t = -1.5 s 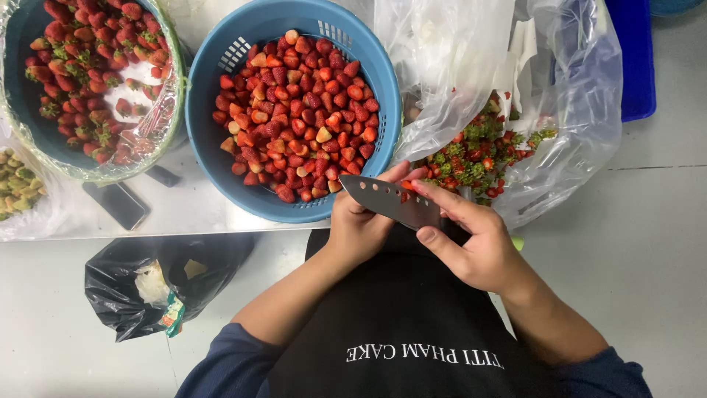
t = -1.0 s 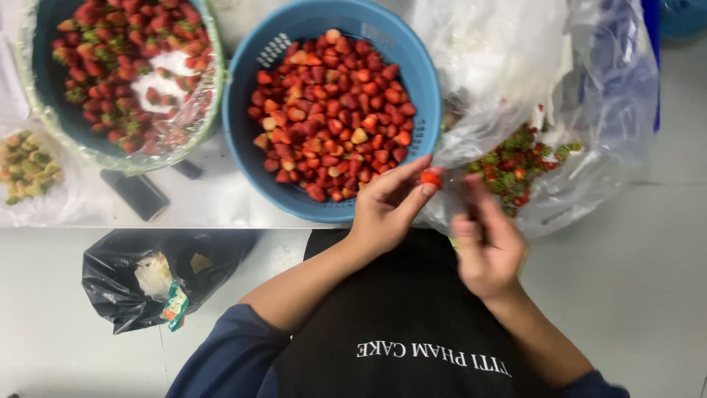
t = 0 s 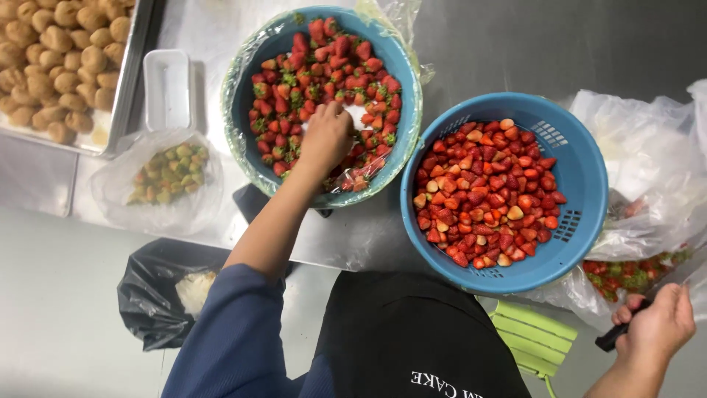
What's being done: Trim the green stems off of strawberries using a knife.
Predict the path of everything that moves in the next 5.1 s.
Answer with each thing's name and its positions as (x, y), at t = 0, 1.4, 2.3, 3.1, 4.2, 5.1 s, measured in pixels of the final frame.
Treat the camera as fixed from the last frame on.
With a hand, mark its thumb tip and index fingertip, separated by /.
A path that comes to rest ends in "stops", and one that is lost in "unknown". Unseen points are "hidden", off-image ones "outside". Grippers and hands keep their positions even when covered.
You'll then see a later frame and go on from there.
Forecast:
black-handled knife with perforated blade: (661, 289) (706, 364) outside outside (702, 280) (535, 289)
red strawberry: hidden (693, 340) (698, 323) (601, 260) hidden hidden
left hand: (346, 133)/(346, 124) (683, 347)/(694, 335) (699, 328)/(704, 308) (595, 268)/(608, 242) (352, 104)/(352, 70) (499, 272)/(505, 237)
right hand: (676, 285)/(654, 295) outside outside outside outside/(686, 275) (548, 327)/(544, 260)

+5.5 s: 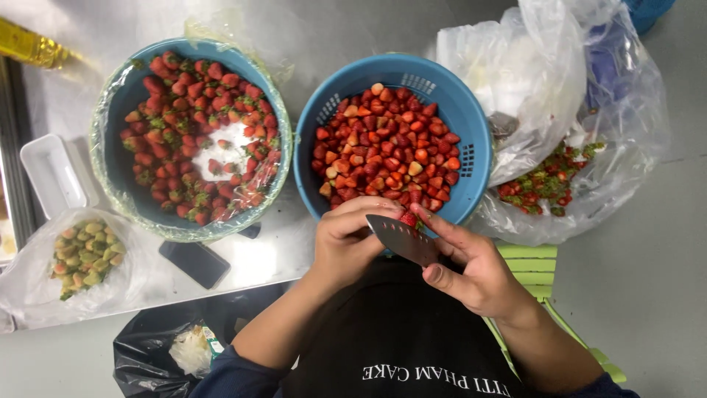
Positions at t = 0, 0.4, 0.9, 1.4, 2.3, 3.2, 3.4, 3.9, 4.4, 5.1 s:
black-handled knife with perforated blade: (418, 248) (525, 208) (562, 177) (538, 169) (453, 226) (455, 231) (456, 227) (458, 225) (551, 183) (559, 188)
large red strawberry: (408, 220) (454, 205) (455, 195) (454, 206) (446, 201) (456, 208) (462, 209) (453, 218) hidden hidden
left hand: (396, 232)/(396, 213) (458, 224)/(461, 203) (435, 184)/(465, 178) (460, 226)/(442, 171) (443, 224)/(433, 193) (450, 245)/(438, 203) (456, 241)/(449, 212) (430, 223)/(435, 194) (385, 177)/(377, 145) (488, 221)/(490, 218)
right hand: (425, 272)/(416, 209) (541, 220)/(513, 220) (590, 178)/(559, 159) (490, 203)/(520, 150) (461, 249)/(475, 187) (458, 258)/(473, 196) (462, 254)/(472, 195) (462, 248)/(474, 207) (555, 205)/(580, 174) (576, 188)/(554, 203)

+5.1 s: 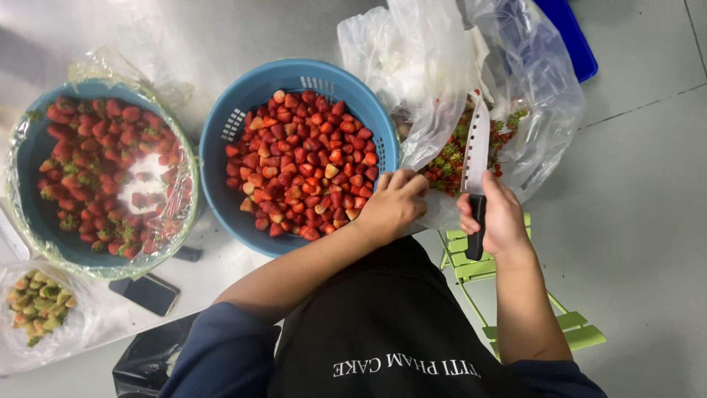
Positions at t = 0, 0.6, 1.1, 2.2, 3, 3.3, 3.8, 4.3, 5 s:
black-handled knife with perforated blade: (475, 175) (473, 156) (331, 192) (252, 265) (331, 258) (351, 233) (464, 169) (474, 163) (415, 165)
pale orange-red strawberry: hidden hidden hidden (251, 236) (326, 230) (344, 233) (340, 218) hidden hidden
left hand: (411, 217)/(414, 213) (252, 226)/(243, 213) (125, 140)/(107, 122) (244, 253)/(242, 232) (326, 248)/(317, 230) (343, 237)/(335, 234) (337, 229)/(330, 213) (250, 208)/(234, 188) (141, 136)/(139, 113)
right hand: (490, 173)/(473, 190) (504, 151)/(458, 146) (344, 189)/(328, 197) (255, 290)/(254, 226) (341, 283)/(336, 221) (365, 261)/(355, 216) (469, 179)/(465, 150) (487, 154)/(465, 167) (420, 163)/(408, 164)

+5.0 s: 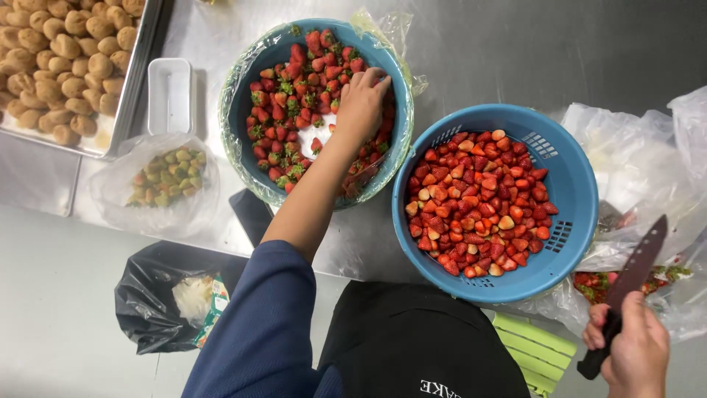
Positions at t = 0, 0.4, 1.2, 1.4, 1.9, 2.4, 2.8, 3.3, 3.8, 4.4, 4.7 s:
black-handled knife with perforated blade: (626, 290) (621, 290) (549, 345) (553, 344) (706, 354) (675, 322) (662, 306) (652, 296) (636, 290) (578, 309) (564, 340)
red strawberry: hidden hidden (540, 304) (568, 316) (600, 317) (596, 324) hidden hidden hidden hidden hidden
large red strawberry: hidden hidden hidden hidden hidden hidden hidden hidden hidden (493, 230) (563, 304)
left hand: (375, 98)/(390, 80) (387, 109)/(389, 91) (526, 320)/(528, 288) (550, 327)/(556, 312) (581, 324)/(601, 297) (586, 331)/(612, 280) (471, 244)/(471, 212) (310, 115)/(309, 97) (329, 80)/(331, 69) (481, 243)/(477, 212) (547, 314)/(551, 290)
right hand: (639, 294)/(611, 282) (636, 302)/(604, 282) (558, 379)/(571, 309) (557, 379)/(572, 315) outside/(662, 361) (693, 328)/(657, 329) (679, 313)/(646, 318) (673, 300)/(635, 311) (647, 299)/(617, 309) (597, 342)/(577, 288) (572, 372)/(591, 306)

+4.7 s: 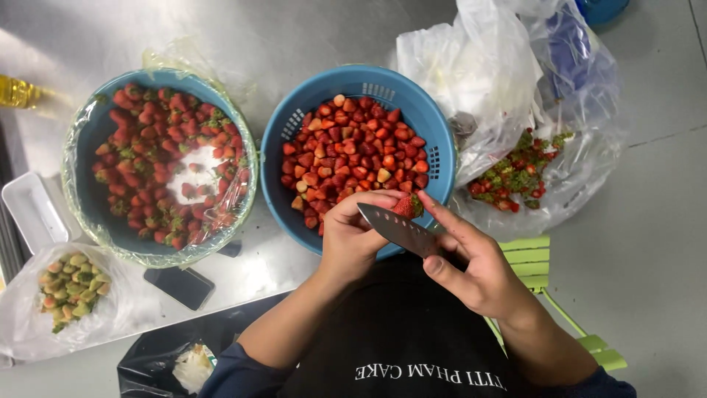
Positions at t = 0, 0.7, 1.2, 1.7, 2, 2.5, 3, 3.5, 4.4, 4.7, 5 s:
black-handled knife with perforated blade: (413, 238) (448, 232) (470, 239) (459, 226) (456, 229) (458, 225) (440, 241) (483, 204) (540, 191) (544, 198) (534, 176)
large red strawberry: (407, 207) (422, 216) (429, 210) (428, 214) (424, 210) (428, 214) (434, 216) (480, 220) (513, 175) (522, 180) (532, 187)
left hand: (398, 223)/(392, 201) (420, 230)/(417, 209) (423, 225)/(418, 204) (422, 227)/(418, 209) (421, 224)/(415, 205) (421, 228)/(418, 211) (421, 225)/(422, 209) (478, 231)/(484, 214) (504, 189)/(503, 178) (514, 189)/(518, 171) (531, 193)/(534, 181)
right hand: (426, 262)/(426, 196) (473, 244)/(440, 208) (488, 251)/(451, 210) (487, 236)/(446, 221) (485, 242)/(440, 214) (484, 241)/(442, 213) (449, 265)/(441, 206) (504, 229)/(492, 191) (555, 210)/(542, 160) (559, 217)/(543, 167) (550, 202)/(535, 166)

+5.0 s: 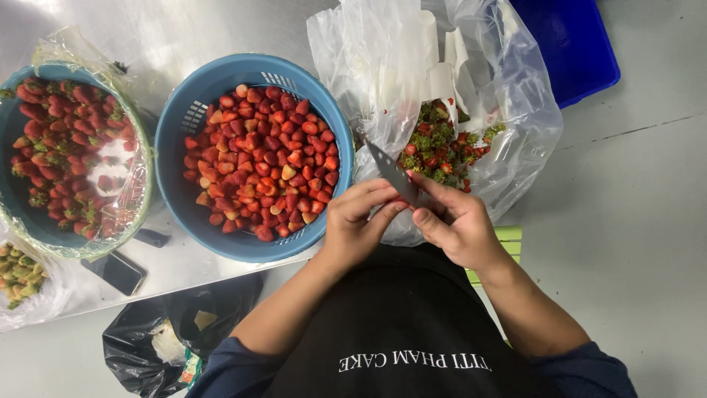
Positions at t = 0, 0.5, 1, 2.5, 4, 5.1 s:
black-handled knife with perforated blade: (404, 188) (444, 169) (441, 174) (484, 157) (365, 172) (102, 278)
large red strawberry: (402, 199) (386, 180) (387, 187) hidden hidden hidden
left hand: (402, 206)/(403, 194) (379, 190)/(375, 159) (375, 199)/(378, 155) (388, 149)/(377, 139) (86, 177)/(61, 168) (110, 270)/(105, 249)
right hand: (415, 218)/(411, 175) (450, 179)/(434, 157) (449, 190)/(434, 158) (484, 171)/(475, 142) (374, 164)/(360, 165) (102, 300)/(110, 243)

